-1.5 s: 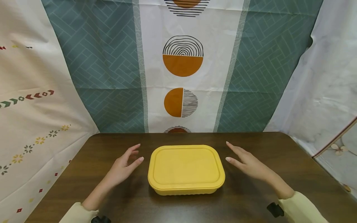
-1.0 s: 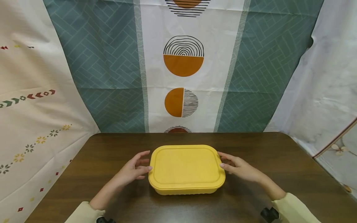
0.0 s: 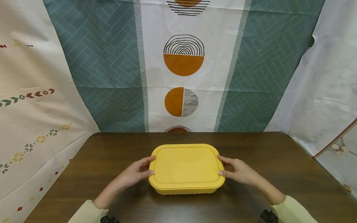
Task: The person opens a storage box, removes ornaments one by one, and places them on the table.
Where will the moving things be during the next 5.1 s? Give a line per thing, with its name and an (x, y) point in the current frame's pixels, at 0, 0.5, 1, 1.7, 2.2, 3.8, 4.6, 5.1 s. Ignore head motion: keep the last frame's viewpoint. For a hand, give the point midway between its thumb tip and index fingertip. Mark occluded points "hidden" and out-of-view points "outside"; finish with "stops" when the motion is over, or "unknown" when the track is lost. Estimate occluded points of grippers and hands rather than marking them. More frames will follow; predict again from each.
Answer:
yellow box lid: (187, 166) (186, 163) (183, 162) (148, 164) (125, 166) (91, 181) (100, 180) (103, 180)
left hand: (154, 164) (153, 165) (147, 163) (112, 164) (87, 166) unknown
right hand: (217, 164) (217, 163) (215, 159) (184, 159) (162, 160) (128, 175) (130, 179) (124, 182)

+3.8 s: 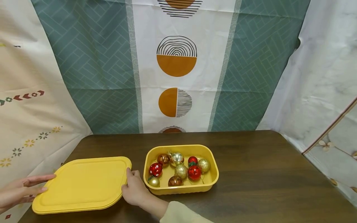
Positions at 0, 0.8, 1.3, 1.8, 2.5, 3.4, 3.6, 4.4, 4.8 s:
yellow box lid: (84, 184) (94, 183) stops
right hand: (122, 176) (125, 181) (118, 184) (118, 189) (161, 169) (192, 167) (193, 168) (192, 171) (192, 172)

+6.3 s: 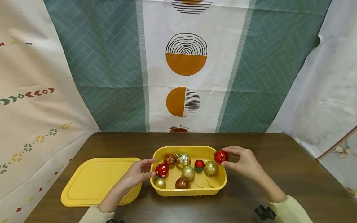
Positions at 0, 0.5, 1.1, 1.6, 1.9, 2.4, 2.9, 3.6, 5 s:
shiny red ball ornament: (221, 157) (231, 152) (232, 148) (224, 144) (222, 145) stops
right hand: (220, 158) (231, 152) (233, 148) (225, 142) (223, 144) (223, 145) (225, 142) (206, 156) (185, 173)

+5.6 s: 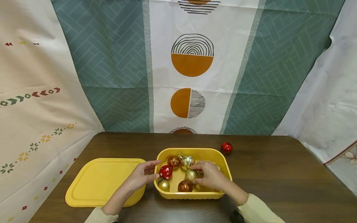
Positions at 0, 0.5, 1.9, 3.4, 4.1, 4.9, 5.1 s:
gold glitter ball ornament: (191, 176) (199, 171) (239, 155) (235, 156) stops
right hand: (189, 175) (198, 171) (241, 154) (237, 155) (234, 152) (194, 175) (188, 180)

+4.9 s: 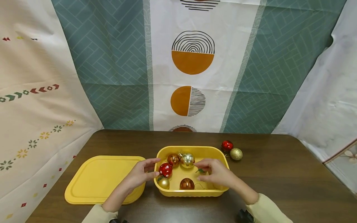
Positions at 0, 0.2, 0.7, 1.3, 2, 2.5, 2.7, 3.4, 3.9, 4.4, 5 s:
shiny copper ball ornament: (187, 184) (187, 184) (186, 184) (185, 184) (201, 172) (218, 162) (225, 157) (253, 154) (253, 159) (249, 160) (247, 160)
right hand: (194, 173) (187, 178) (184, 184) (184, 184) (200, 171) (219, 161) (228, 156) (256, 152) (255, 157) (250, 158) (247, 158)

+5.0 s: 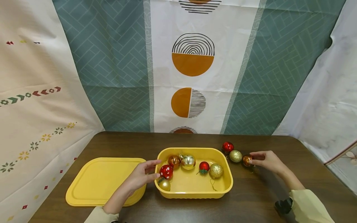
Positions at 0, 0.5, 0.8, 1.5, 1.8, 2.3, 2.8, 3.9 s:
small red and green ornament: (204, 167) (204, 167) (204, 167) (204, 167) (204, 167) (204, 167) (204, 167) (214, 158)
right hand: (248, 159) (251, 154) (244, 153) (214, 160) (206, 162) (200, 164) (201, 167) (212, 158)

